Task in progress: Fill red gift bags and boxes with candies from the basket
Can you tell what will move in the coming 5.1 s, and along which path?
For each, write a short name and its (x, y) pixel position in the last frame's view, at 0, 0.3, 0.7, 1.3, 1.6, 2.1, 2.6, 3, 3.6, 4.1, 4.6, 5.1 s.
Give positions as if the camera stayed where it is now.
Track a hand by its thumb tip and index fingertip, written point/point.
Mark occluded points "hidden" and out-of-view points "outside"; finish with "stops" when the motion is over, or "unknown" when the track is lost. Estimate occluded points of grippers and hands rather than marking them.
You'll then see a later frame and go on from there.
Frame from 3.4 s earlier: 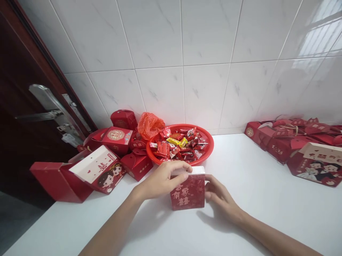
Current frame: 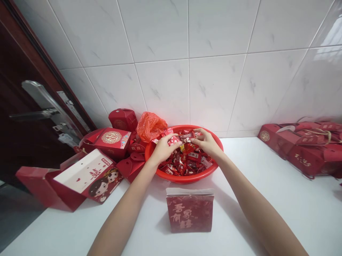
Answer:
bunch of red candy packets: (173, 141) (172, 144) (172, 143) (171, 142) (176, 141) (178, 142) (183, 142) (185, 138) (190, 136) (190, 136) (190, 136) (186, 138)
left hand: (181, 142)/(179, 136) (177, 136)/(177, 139) (176, 137)/(176, 133) (180, 137)/(179, 140) (178, 140)/(177, 133) (179, 141)/(176, 130) (182, 143)/(180, 129) (181, 140)/(180, 129) (166, 170)/(174, 155) (176, 141)/(174, 142) (180, 148)/(182, 141) (180, 149)/(178, 130)
right hand: (190, 139)/(191, 133) (190, 139)/(191, 135) (190, 138)/(192, 134) (184, 149)/(185, 142) (189, 137)/(190, 133) (194, 142)/(191, 136) (178, 146)/(178, 144) (183, 139)/(182, 140) (187, 136)/(189, 137) (187, 135)/(188, 139) (189, 132)/(188, 134) (185, 136)/(186, 140)

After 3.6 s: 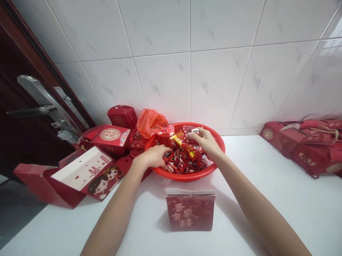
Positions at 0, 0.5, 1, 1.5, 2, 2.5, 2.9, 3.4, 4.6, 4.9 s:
left hand: (166, 167)/(174, 152) (176, 139)/(174, 140) (181, 146)/(183, 138) (180, 147)/(179, 127) (168, 160)/(174, 160) (165, 171)/(172, 160) (162, 158)/(168, 159) (168, 170)/(162, 166) (177, 148)/(174, 146) (174, 142)/(173, 139)
right hand: (188, 133)/(189, 135) (188, 132)/(189, 137) (190, 129)/(189, 131) (186, 133)/(186, 138) (194, 126)/(195, 131) (192, 127)/(194, 134) (192, 127)/(193, 134) (191, 128)/(191, 134) stops

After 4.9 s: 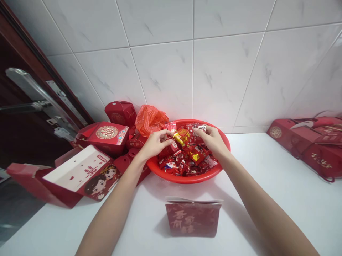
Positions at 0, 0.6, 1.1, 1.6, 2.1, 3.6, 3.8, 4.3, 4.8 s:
left hand: (175, 141)/(174, 138) (169, 152)/(169, 153) (178, 163)/(177, 155) (169, 156)/(172, 161) (177, 159)/(186, 156) (174, 155)/(185, 154) (178, 159)/(188, 158) (183, 161)/(188, 161) (183, 165)/(189, 164)

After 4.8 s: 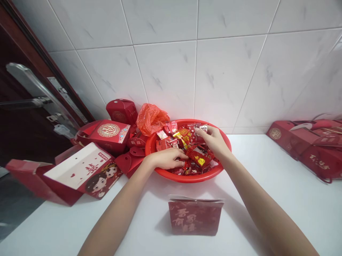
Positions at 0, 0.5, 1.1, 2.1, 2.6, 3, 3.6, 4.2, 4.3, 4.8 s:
red gift bag with gold characters: (196, 216) (196, 216) (196, 216) (198, 208) (201, 210) stops
bunch of red candy packets: (194, 132) (196, 131) (196, 126) (227, 163) (231, 167) (215, 183) (206, 190) (203, 194) (203, 193) (198, 196)
left hand: (184, 164)/(190, 163) (184, 150)/(184, 153) (182, 135)/(175, 132) (183, 193)/(190, 204) (189, 204)/(191, 204) unknown
right hand: (194, 128)/(197, 135) (196, 126)/(197, 132) (203, 119)/(200, 124) (260, 152)/(236, 151) (254, 159)/(239, 159) (232, 189)/(220, 179) (213, 205)/(207, 193) (206, 208)/(206, 205) (206, 206)/(206, 203) (198, 206)/(190, 200)

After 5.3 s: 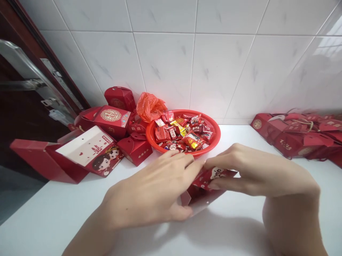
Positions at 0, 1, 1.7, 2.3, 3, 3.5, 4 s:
red gift bag with gold characters: (199, 198) (198, 193) (200, 191) (200, 183) (203, 178) (214, 174) (213, 177)
bunch of red candy packets: (211, 178) (202, 181) hidden hidden hidden hidden hidden
left hand: (198, 199)/(201, 177) (192, 197)/(194, 183) (191, 195)/(201, 175) (190, 166)/(200, 166) (190, 161)/(191, 164) (200, 155)/(208, 151) (200, 164)/(203, 154)
right hand: (210, 182)/(202, 188) (205, 181)/(200, 192) (209, 179)/(203, 182) (213, 176)/(202, 151) (214, 165)/(212, 153) (227, 160)/(221, 150) (226, 162)/(217, 154)

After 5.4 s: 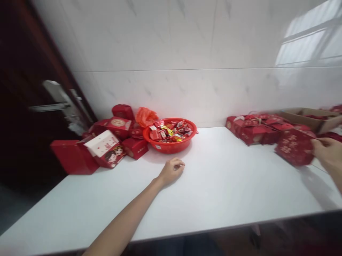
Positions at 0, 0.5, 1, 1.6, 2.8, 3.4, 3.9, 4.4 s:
plain red gift box with window: (73, 157) (73, 157) (73, 157) (81, 161) (57, 167) (109, 146) (166, 149) (166, 158)
left hand: (183, 166)/(185, 168) (177, 162)/(179, 162) (128, 141)/(131, 141) (80, 141)/(73, 142) (11, 162)/(14, 151) (77, 121)/(73, 117) (157, 130)/(159, 129) (156, 134)/(156, 135)

